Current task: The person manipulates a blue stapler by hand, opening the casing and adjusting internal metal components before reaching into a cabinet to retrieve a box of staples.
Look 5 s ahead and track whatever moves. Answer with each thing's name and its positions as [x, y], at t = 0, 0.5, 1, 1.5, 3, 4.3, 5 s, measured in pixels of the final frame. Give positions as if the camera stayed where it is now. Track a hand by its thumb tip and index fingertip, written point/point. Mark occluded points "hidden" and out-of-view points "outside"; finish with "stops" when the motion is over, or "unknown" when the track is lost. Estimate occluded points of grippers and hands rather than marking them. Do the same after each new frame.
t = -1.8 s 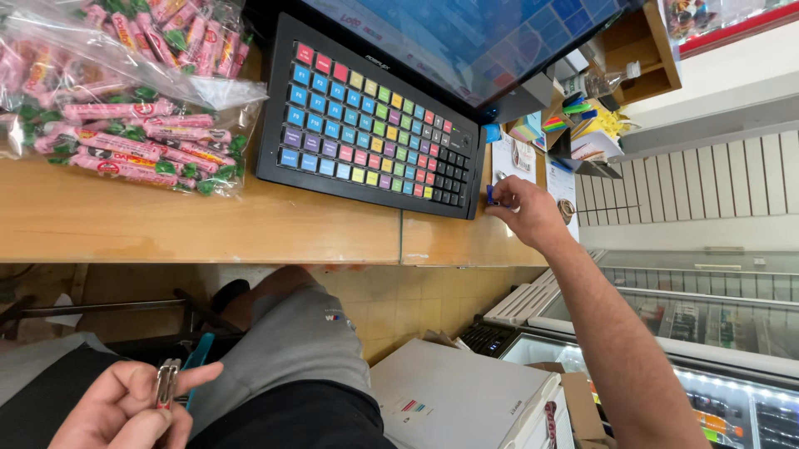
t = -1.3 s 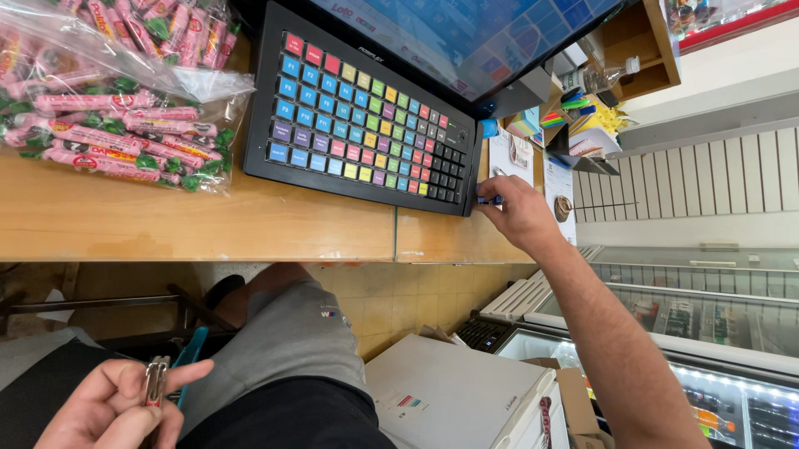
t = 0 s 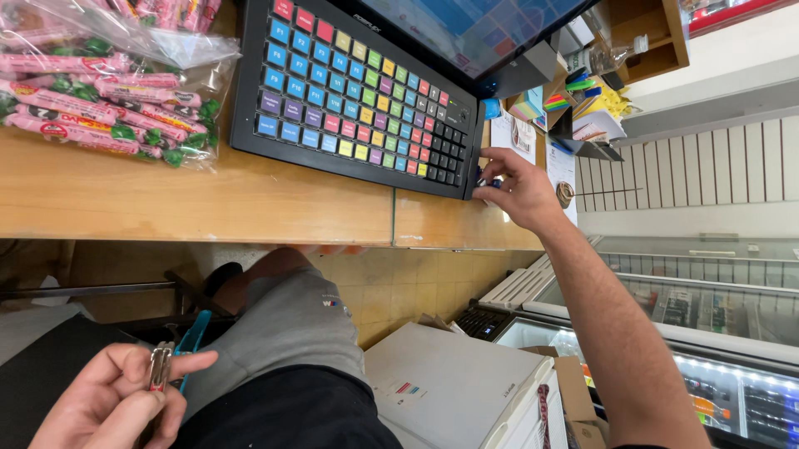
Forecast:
blue stapler with metal magazine: [164, 377] [160, 371] [162, 369] [168, 366] [164, 369] outside outside
long strip of staples: hidden [505, 155] [521, 160] [506, 163] [489, 170] [234, 328] [196, 363]
left hand: [157, 395]/[136, 392] [154, 394]/[137, 386] [156, 392]/[139, 384] [161, 389]/[142, 383] [159, 384]/[142, 380] [189, 367]/[179, 360] [197, 378]/[211, 341]
right hand: [477, 194]/[481, 155] [503, 160]/[514, 142] [527, 156]/[531, 135] [519, 161]/[522, 150] [492, 177]/[502, 174] [276, 327]/[271, 309] [218, 353]/[199, 342]

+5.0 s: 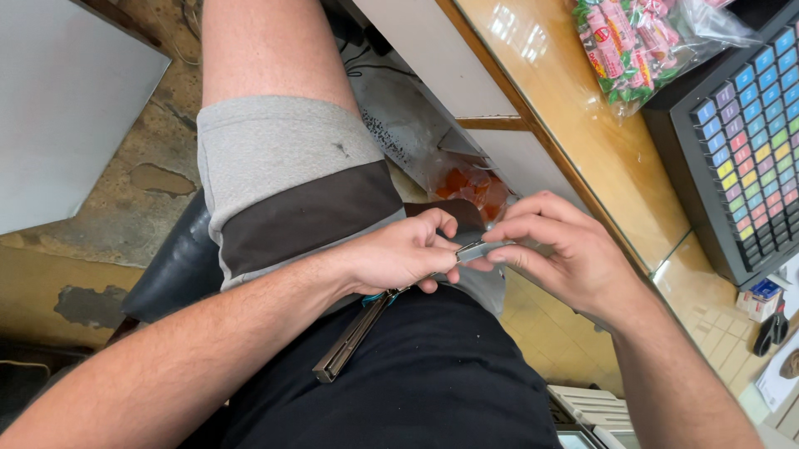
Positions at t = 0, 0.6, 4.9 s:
long strip of staples: [474, 252] [476, 254] [751, 256]
right hand: [495, 257]/[489, 240] [496, 258]/[489, 240] outside

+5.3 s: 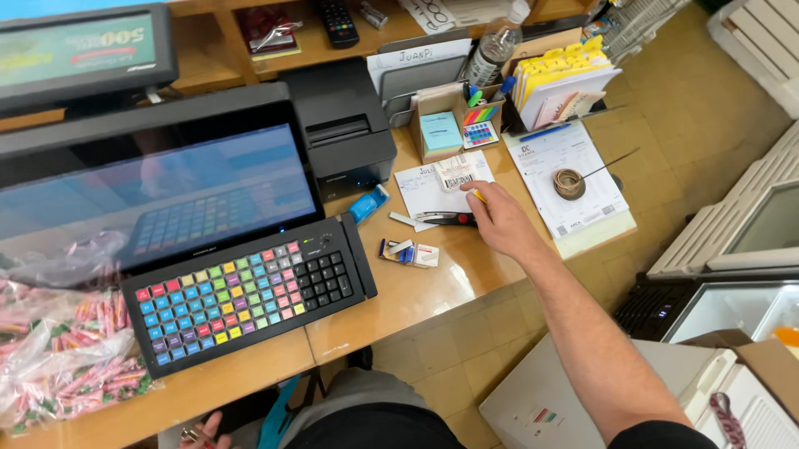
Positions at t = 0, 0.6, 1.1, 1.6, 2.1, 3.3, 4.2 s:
blue stapler with metal magazine: [256, 427] [249, 446] outside outside outside outside outside
small yellow staple box: [476, 195] [474, 190] [475, 197] [454, 197] [453, 192] [450, 185] [442, 185]
left hand: [199, 430]/[200, 423] [204, 425]/[199, 415] [203, 422]/[195, 423] [202, 426]/[198, 420] [200, 428]/[195, 428] [190, 433]/[190, 422] outside
right hand: [473, 197]/[462, 189] [469, 195]/[472, 184] [469, 209]/[469, 183] [470, 207]/[476, 177] [457, 204]/[452, 187] [451, 193]/[452, 182] [446, 202]/[439, 194]

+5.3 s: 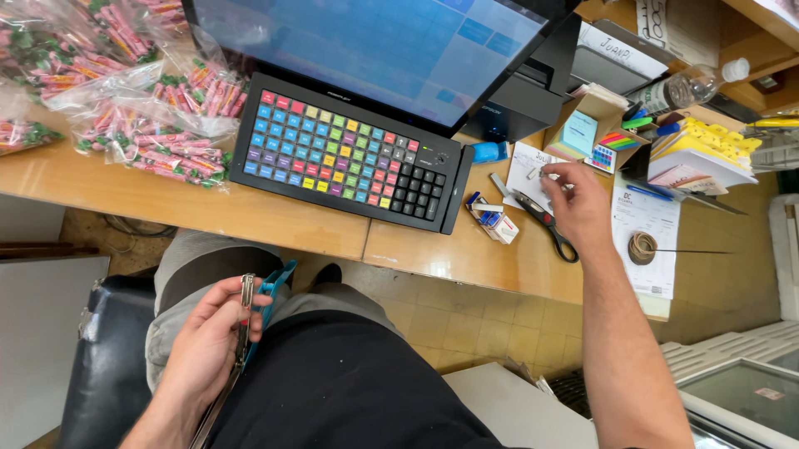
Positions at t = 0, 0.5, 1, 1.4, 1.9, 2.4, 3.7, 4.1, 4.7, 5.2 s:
blue stapler with metal magazine: [243, 343] [248, 339] [250, 338] [249, 332] [241, 331] [242, 329] [231, 353] [240, 350] [256, 347] [259, 338]
short strip of staples: hidden hidden hidden hidden hidden hidden hidden [559, 175] [239, 304] [238, 297]
left hand: [247, 306]/[255, 286] [250, 300]/[260, 281] [253, 296]/[263, 281] [252, 296]/[259, 279] [244, 297]/[253, 281] [244, 292]/[254, 277] [244, 301]/[247, 285] [258, 291]/[270, 276] [271, 302]/[283, 261] [270, 292]/[278, 255]
right hand: [547, 180]/[545, 172] [556, 193]/[562, 177] [556, 185]/[559, 178] [573, 183]/[586, 180] [549, 196]/[576, 170] [551, 189]/[559, 175] [533, 191]/[540, 182] [564, 184]/[574, 174] [252, 293]/[231, 301] [246, 286]/[233, 285]

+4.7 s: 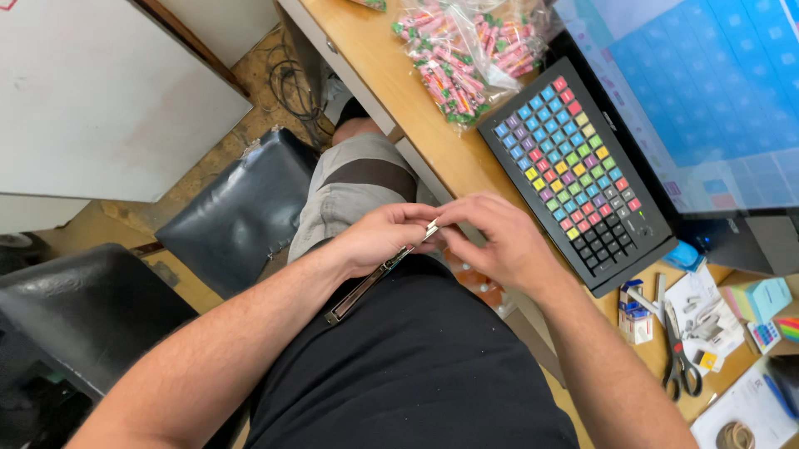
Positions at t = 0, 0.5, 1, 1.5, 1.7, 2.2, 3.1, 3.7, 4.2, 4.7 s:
blue stapler with metal magazine: [385, 267] [389, 261] [391, 262] [389, 259] [392, 257] [389, 259] [397, 245] [391, 249] stops
short strip of staples: [431, 229] [429, 223] [426, 229] [425, 224] [429, 221] [433, 219] [414, 228] stops
left hand: [423, 241]/[450, 216] [428, 234]/[450, 208] [427, 233]/[451, 210] [425, 233]/[450, 213] [430, 230]/[456, 206] [418, 236]/[445, 208] [407, 233]/[425, 215] stops
right hand: [443, 228]/[431, 223] [442, 219]/[434, 212] [432, 226]/[430, 218] [427, 226]/[425, 220] [436, 223]/[430, 214] [430, 234]/[424, 230] [700, 308]/[702, 301] [698, 300]/[696, 292] [704, 300]/[703, 294] [707, 312]/[715, 314]

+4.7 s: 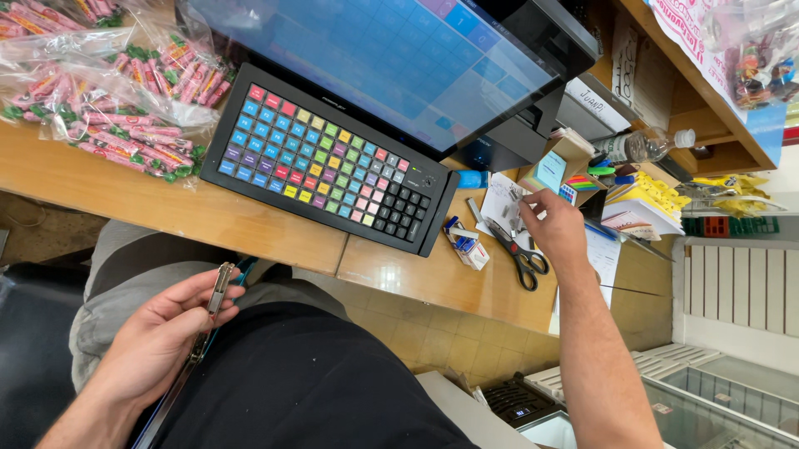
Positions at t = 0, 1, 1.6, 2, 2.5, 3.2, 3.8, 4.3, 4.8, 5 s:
blue stapler with metal magazine: [202, 339] [195, 353] [212, 351] [218, 355] [221, 349] [215, 347] [214, 344] [202, 355] [208, 352] [210, 354]
short strip of staples: [216, 301] [221, 295] [243, 288] hidden hidden hidden hidden hidden hidden hidden
short strip of staples: [521, 200] [512, 190] [318, 267] [216, 321] [231, 305] [215, 312] [219, 299] [237, 279] [238, 284] [241, 285]
left hand: [212, 316]/[227, 277] [220, 315]/[232, 272] [233, 313]/[251, 266] [243, 312]/[260, 267] [245, 304]/[262, 261] [237, 307]/[254, 265] [236, 303]/[252, 262] [232, 297]/[249, 265] [243, 293]/[257, 263] [245, 295]/[258, 266]
right hand: [523, 207]/[528, 205] [515, 194]/[523, 185] [325, 268]/[316, 268] [217, 311]/[225, 309] [234, 299]/[242, 294] [228, 302]/[231, 301] [236, 292]/[229, 293] [252, 270]/[233, 270] [249, 286]/[235, 292] [248, 286]/[240, 291]

